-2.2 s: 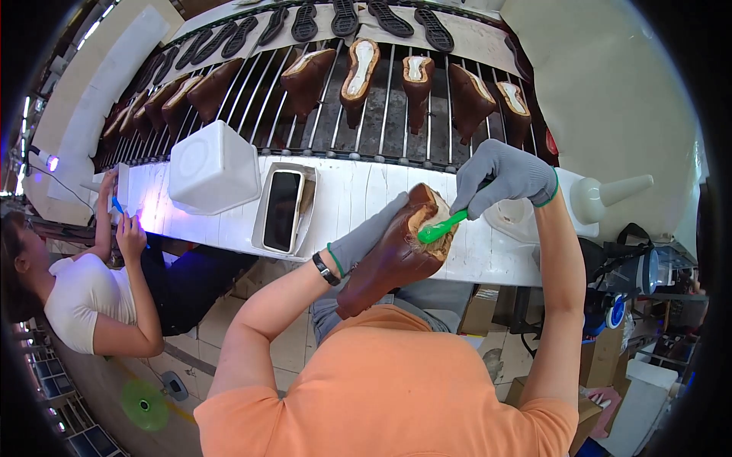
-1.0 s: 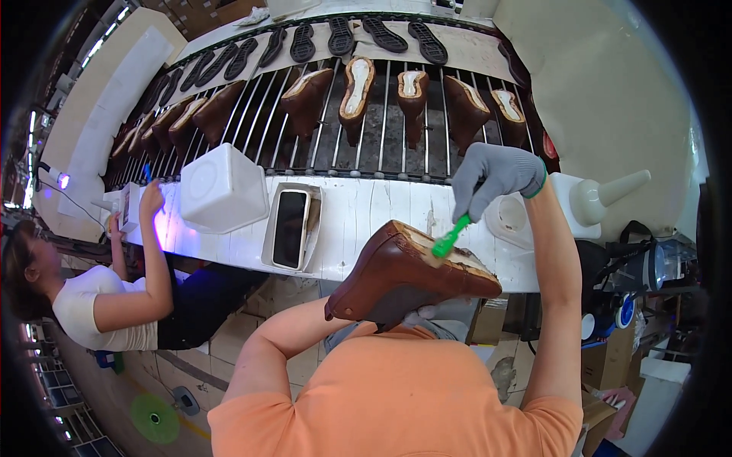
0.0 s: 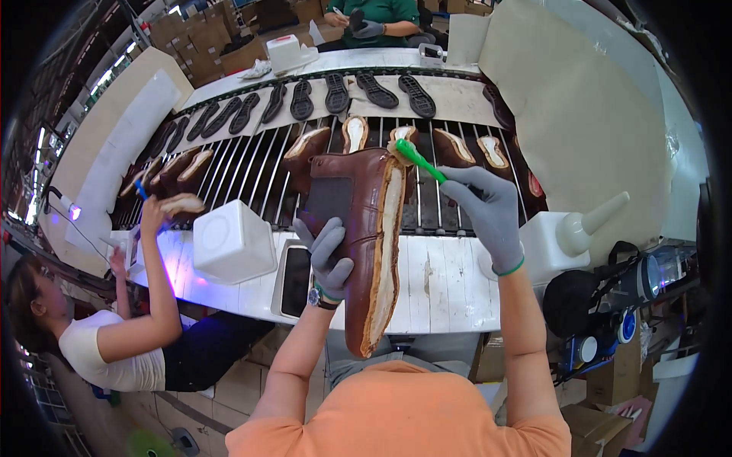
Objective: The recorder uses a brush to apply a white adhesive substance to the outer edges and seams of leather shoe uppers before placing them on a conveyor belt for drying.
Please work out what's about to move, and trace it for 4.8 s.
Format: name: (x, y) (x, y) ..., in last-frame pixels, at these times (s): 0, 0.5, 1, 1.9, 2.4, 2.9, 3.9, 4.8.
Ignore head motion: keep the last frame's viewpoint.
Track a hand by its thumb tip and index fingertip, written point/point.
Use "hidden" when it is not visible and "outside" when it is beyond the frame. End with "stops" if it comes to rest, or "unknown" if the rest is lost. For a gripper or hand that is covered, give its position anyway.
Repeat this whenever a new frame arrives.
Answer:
green glue brush: (423, 163) (433, 174) (389, 329) (497, 269) (484, 282) (485, 283) (490, 290) (475, 281)
brown leather boot upper: (364, 234) (373, 242) (363, 247) (389, 283) (381, 263) (340, 221) (264, 160) (264, 160)
brown leather boot upper: (356, 135) (356, 135) (356, 135) (356, 135) (356, 135) (356, 135) (356, 135) (369, 175)
left hand: (360, 260)/(353, 259) (367, 254)/(363, 252) (363, 242)/(352, 233) (399, 292)/(382, 246) (372, 308)/(368, 267) (332, 240)/(325, 233) (265, 161)/(237, 160) (357, 196)/(333, 172)
right hand: (446, 187)/(442, 172) (455, 193)/(447, 183) (423, 315)/(412, 300) (494, 282)/(482, 279) (485, 292)/(472, 290) (486, 292)/(474, 292) (490, 296)/(480, 298) (474, 294)/(465, 288)

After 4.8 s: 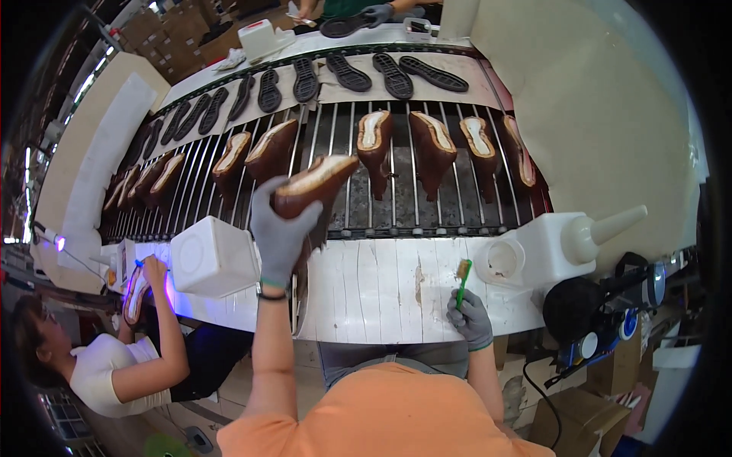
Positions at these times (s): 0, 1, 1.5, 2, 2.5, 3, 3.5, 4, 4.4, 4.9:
green glue brush: (462, 286) (406, 239) (395, 239) (401, 246) (403, 255) (411, 289) (428, 318) (435, 298) (426, 295) (439, 298)
brown leather boot upper: (313, 197) (390, 281) (390, 282) (395, 283) (396, 278) (398, 277) (391, 276) stops
left hand: (318, 206)/(289, 182) (393, 255)/(365, 227) (386, 247)/(364, 223) (386, 250)/(364, 225) (387, 249)/(366, 227) (386, 247)/(367, 226) (388, 244)/(367, 212) (424, 304)/(420, 298) (423, 304)/(419, 306) (347, 282)/(345, 293)
right hand: (461, 300)/(451, 292) (419, 259)/(418, 242) (406, 261)/(403, 246) (406, 253)/(402, 242) (409, 266)/(406, 257) (418, 302)/(415, 291) (442, 333)/(428, 330) (438, 317)/(431, 314) (428, 318)/(427, 309) (446, 316)/(436, 304)

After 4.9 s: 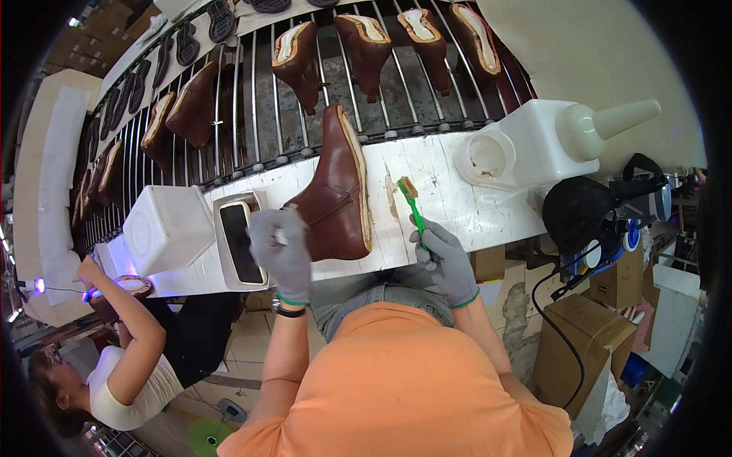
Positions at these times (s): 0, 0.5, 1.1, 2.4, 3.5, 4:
green glue brush: (415, 211) (407, 224) (391, 216) (408, 245) (392, 233) (386, 218)
brown leather boot upper: (335, 192) (335, 192) (348, 198) (348, 211) (346, 206) (348, 202)
left hand: (294, 214)/(295, 227) (280, 168)/(277, 154) (342, 165)/(327, 169) (340, 166)/(323, 166) stops
right hand: (427, 232)/(414, 219) (417, 239)/(409, 223) (400, 240)/(398, 222) (422, 266)/(416, 251) (405, 259)/(401, 235) (393, 244)/(390, 223)

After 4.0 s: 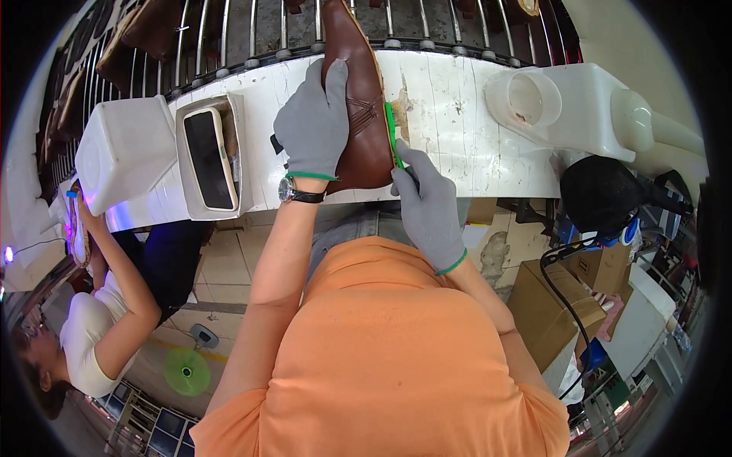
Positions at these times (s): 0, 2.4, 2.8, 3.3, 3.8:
green glue brush: (393, 139) (402, 180) (390, 180) (394, 155) (438, 159)
left hand: (339, 71)/(325, 70) (371, 198)/(374, 177) (378, 187)/(365, 112) (381, 189)/(370, 122) (328, 90)/(307, 69)
right hand: (398, 173)/(397, 147) (414, 209)/(416, 192) (401, 216)/(401, 197) (406, 190)/(407, 169) (451, 177)/(440, 167)

